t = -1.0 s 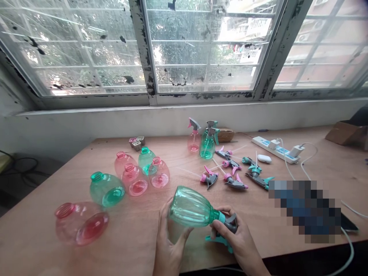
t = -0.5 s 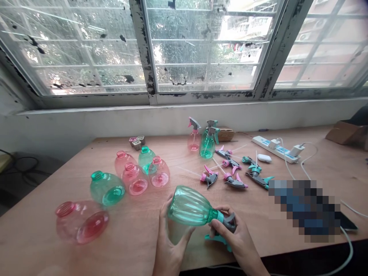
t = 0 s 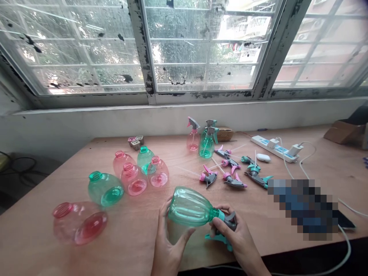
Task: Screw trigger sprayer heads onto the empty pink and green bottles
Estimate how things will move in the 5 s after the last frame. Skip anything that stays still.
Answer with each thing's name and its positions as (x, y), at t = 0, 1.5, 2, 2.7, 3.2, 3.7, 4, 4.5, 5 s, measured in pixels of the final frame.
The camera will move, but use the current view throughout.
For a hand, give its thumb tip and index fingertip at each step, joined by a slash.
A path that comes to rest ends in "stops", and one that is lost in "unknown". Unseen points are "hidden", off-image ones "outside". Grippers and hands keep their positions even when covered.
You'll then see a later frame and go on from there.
right hand: (215, 217)/(215, 211) (210, 222)/(211, 215) (211, 222)/(212, 215) (214, 219)/(214, 212) (213, 220)/(214, 213) (214, 218)/(214, 211) (212, 221)/(211, 216) stops

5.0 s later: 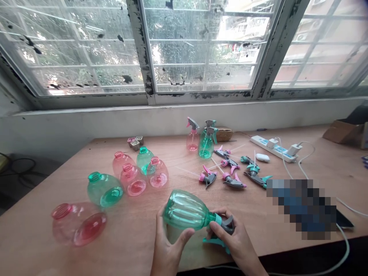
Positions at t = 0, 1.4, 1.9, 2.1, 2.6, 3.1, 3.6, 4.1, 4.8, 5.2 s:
green plastic bottle: (186, 211) (188, 209) (189, 208) (188, 210) (187, 211) (189, 207) (190, 207) (191, 206) (189, 208) (193, 207)
right hand: (212, 221)/(211, 218) (212, 220)/(212, 216) (213, 219)/(212, 216) (213, 218)/(212, 214) (212, 220)/(211, 216) (213, 218)/(212, 214) (214, 218)/(212, 214) (214, 219)/(212, 214) (212, 220)/(211, 214) (218, 216)/(215, 211)

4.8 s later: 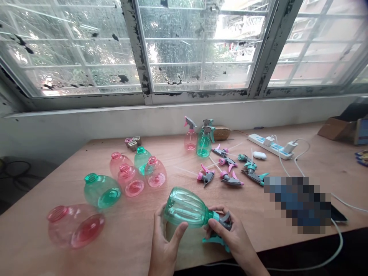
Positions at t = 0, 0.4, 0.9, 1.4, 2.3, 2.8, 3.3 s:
green plastic bottle: (187, 208) (191, 206) (190, 205) (185, 210) (178, 218) (170, 215) (166, 213)
teal and grey sprayer head: (224, 224) (227, 223) (226, 223) (222, 228) (219, 237) (210, 225) (206, 217)
left hand: (183, 217)/(169, 203) (186, 220)/(172, 199) (187, 220)/(163, 198) (175, 215)/(166, 203) (167, 215)/(160, 202) (163, 217)/(153, 203) (154, 216)/(149, 202)
right hand: (209, 219)/(209, 213) (215, 214)/(212, 210) (213, 218)/(210, 210) (206, 224)/(206, 213) (202, 245)/(202, 220) (214, 216)/(213, 201) (213, 216)/(208, 206)

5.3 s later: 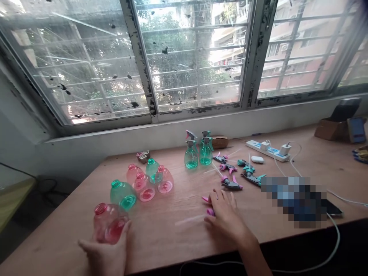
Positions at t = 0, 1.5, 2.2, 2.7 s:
pink plastic bottle: (110, 224) (160, 216) (175, 210) (181, 206)
pink and grey sprayer head: (213, 206) (223, 199) (217, 211) (212, 213)
left hand: (131, 219)/(77, 235) (143, 211)/(146, 201) (157, 205)/(163, 201) (168, 202)/(170, 198)
right hand: (211, 216)/(207, 202) (217, 203)/(214, 197) (209, 208)/(208, 196) (202, 211)/(203, 208)

